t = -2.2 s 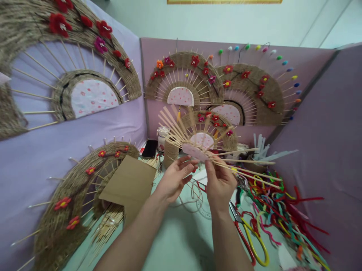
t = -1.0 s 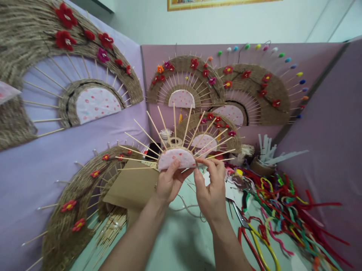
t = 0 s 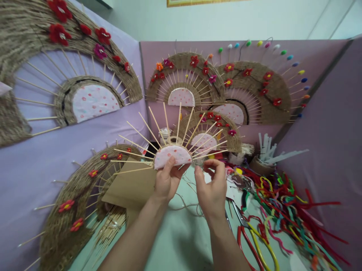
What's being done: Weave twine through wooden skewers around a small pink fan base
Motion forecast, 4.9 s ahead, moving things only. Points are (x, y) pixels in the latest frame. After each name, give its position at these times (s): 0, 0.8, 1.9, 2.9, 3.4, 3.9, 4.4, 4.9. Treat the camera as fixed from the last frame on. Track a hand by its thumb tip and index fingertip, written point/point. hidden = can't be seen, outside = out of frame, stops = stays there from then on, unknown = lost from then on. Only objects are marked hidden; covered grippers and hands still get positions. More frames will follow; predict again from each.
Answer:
small pink fan base with wooden skewers: (173, 155) (176, 155) (177, 159) (181, 160) (199, 171) (186, 161) (178, 157) (180, 159)
strand of jute twine: (189, 205) (193, 194) (195, 192) (199, 193) (210, 204) (201, 199) (194, 195) (195, 197)
left hand: (175, 156)/(175, 152) (176, 155)/(180, 151) (180, 162)/(183, 157) (186, 165)/(188, 161) (203, 178)/(208, 176) (189, 164)/(193, 162) (181, 158)/(186, 154) (183, 160)/(190, 156)
right hand: (198, 165)/(205, 163) (197, 165)/(197, 168) (196, 167)/(203, 176) (217, 163)/(219, 165) (214, 159)/(217, 166) (205, 167)/(206, 166) (199, 167)/(198, 165) (200, 166)/(198, 167)

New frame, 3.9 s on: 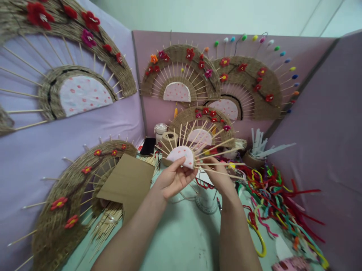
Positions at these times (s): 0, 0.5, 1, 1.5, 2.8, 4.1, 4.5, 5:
small pink fan base with wooden skewers: (182, 156) (175, 151) (176, 153) (175, 152) (189, 157) (200, 164) (202, 167) (197, 167)
strand of jute twine: (196, 192) (190, 188) (191, 189) (189, 193) (195, 193) stops
left hand: (185, 158)/(189, 157) (177, 153)/(182, 149) (179, 155)/(187, 150) (178, 154)/(187, 149) (187, 161)/(190, 163) (199, 170)/(198, 161) (198, 168)/(194, 159) (195, 166)/(192, 159)
right hand: (201, 161)/(201, 160) (195, 161)/(194, 159) (196, 160)/(194, 161) (191, 165)/(188, 160) (205, 165)/(205, 168) (209, 157)/(208, 158) (208, 158)/(214, 153) (205, 160)/(204, 163)

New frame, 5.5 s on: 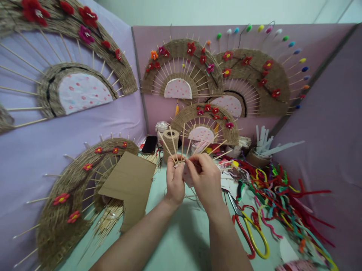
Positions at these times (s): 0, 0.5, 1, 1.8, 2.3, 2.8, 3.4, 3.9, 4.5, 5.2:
small pink fan base with wooden skewers: (186, 167) (185, 166) (202, 169) (180, 162) (181, 162) (181, 159) (180, 160) (172, 154) (183, 159) (173, 155)
strand of jute twine: (192, 194) (195, 186) (210, 164) (192, 187) (191, 188) (189, 193) (186, 191) (188, 185) (208, 155) (187, 179)
left hand: (182, 162)/(181, 158) (176, 156)/(176, 154) (197, 171)/(201, 170) (171, 152)/(172, 151) (171, 151)/(170, 150) (183, 157)/(178, 152) (181, 156)/(177, 156) (168, 150)/(166, 149) (184, 161)/(183, 159) (164, 146)/(165, 142)
right hand: (190, 160)/(189, 164) (209, 170)/(210, 171) (246, 160)/(245, 159) (199, 168)/(203, 180) (200, 163)/(203, 160) (190, 161)/(186, 157) (190, 162)/(185, 160) (214, 167)/(215, 170) (244, 152)/(243, 154) (196, 170)/(197, 179)

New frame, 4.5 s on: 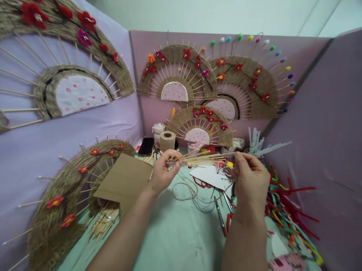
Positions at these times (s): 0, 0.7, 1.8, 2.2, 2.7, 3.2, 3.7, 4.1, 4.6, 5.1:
small pink fan base with wooden skewers: (180, 160) (170, 156) (176, 159) (173, 159) (174, 158) (173, 160) (173, 161) (175, 162) (168, 158) (169, 158)
strand of jute twine: (204, 156) (184, 180) (178, 190) (176, 187) (182, 185) (186, 184) (190, 184) (192, 185) (185, 181) (185, 181)
left hand: (180, 162)/(180, 160) (161, 148)/(162, 144) (178, 156)/(174, 155) (180, 160)/(171, 146) (176, 156)/(176, 148) (176, 158)/(177, 151) (177, 160)/(178, 153) (180, 162)/(181, 155) (169, 153)/(168, 144) (169, 152)/(167, 143)
right hand: (236, 152)/(236, 154) (192, 171)/(193, 179) (182, 162)/(179, 154) (184, 162)/(181, 154) (190, 158)/(189, 158) (201, 155)/(202, 158) (232, 153)/(233, 148) (228, 152)/(227, 143) (191, 165)/(195, 173) (198, 161)/(199, 162)

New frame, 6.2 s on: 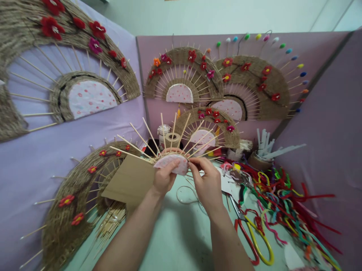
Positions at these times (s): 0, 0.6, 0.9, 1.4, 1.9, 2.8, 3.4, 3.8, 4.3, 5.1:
small pink fan base with wooden skewers: (173, 163) (160, 160) (164, 164) (159, 161) (155, 158) (173, 165) (186, 174) (188, 176) (180, 168) (168, 159)
strand of jute twine: (189, 188) (191, 183) (194, 185) (191, 183) (189, 181) (191, 192) (202, 199) (205, 199) (200, 196) (188, 193)
left hand: (180, 160)/(177, 152) (168, 156)/(168, 150) (173, 164)/(173, 156) (168, 158)/(168, 151) (159, 151)/(158, 145) (173, 154)/(173, 149) (189, 166)/(190, 162) (193, 168)/(194, 166) (182, 157)/(184, 157) (165, 150)/(167, 148)
right hand: (191, 162)/(187, 162) (222, 163)/(222, 165) (232, 158)/(231, 158) (221, 162)/(222, 164) (207, 165)/(208, 167) (194, 171)/(193, 168) (198, 175)/(203, 176) (201, 178)/(204, 179) (200, 168)/(200, 169) (182, 175)/(181, 160)

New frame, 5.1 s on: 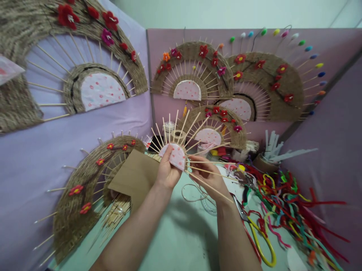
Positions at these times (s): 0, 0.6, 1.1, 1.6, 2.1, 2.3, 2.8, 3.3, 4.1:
small pink fan base with wooden skewers: (174, 155) (178, 151) (175, 150) (173, 150) (170, 147) (167, 147) (173, 149) (172, 148) (170, 148)
strand of jute twine: (195, 190) (190, 186) (195, 186) (195, 184) (198, 181) (197, 181) (187, 178) (191, 177) (196, 177)
left hand: (171, 146)/(174, 145) (187, 151)/(185, 147) (181, 147)/(186, 147) (180, 147)/(181, 145) (179, 146)/(177, 143) (175, 144)/(174, 142) (179, 146)/(182, 145) (177, 144)/(180, 143) (177, 144)/(178, 143)
right hand: (190, 172)/(188, 157) (193, 161)/(197, 154) (193, 168)/(194, 158) (202, 170)/(202, 167) (239, 161)/(236, 165) (228, 162)/(227, 165) (182, 187)/(186, 193) (192, 184)/(195, 190) (203, 179)/(207, 184)

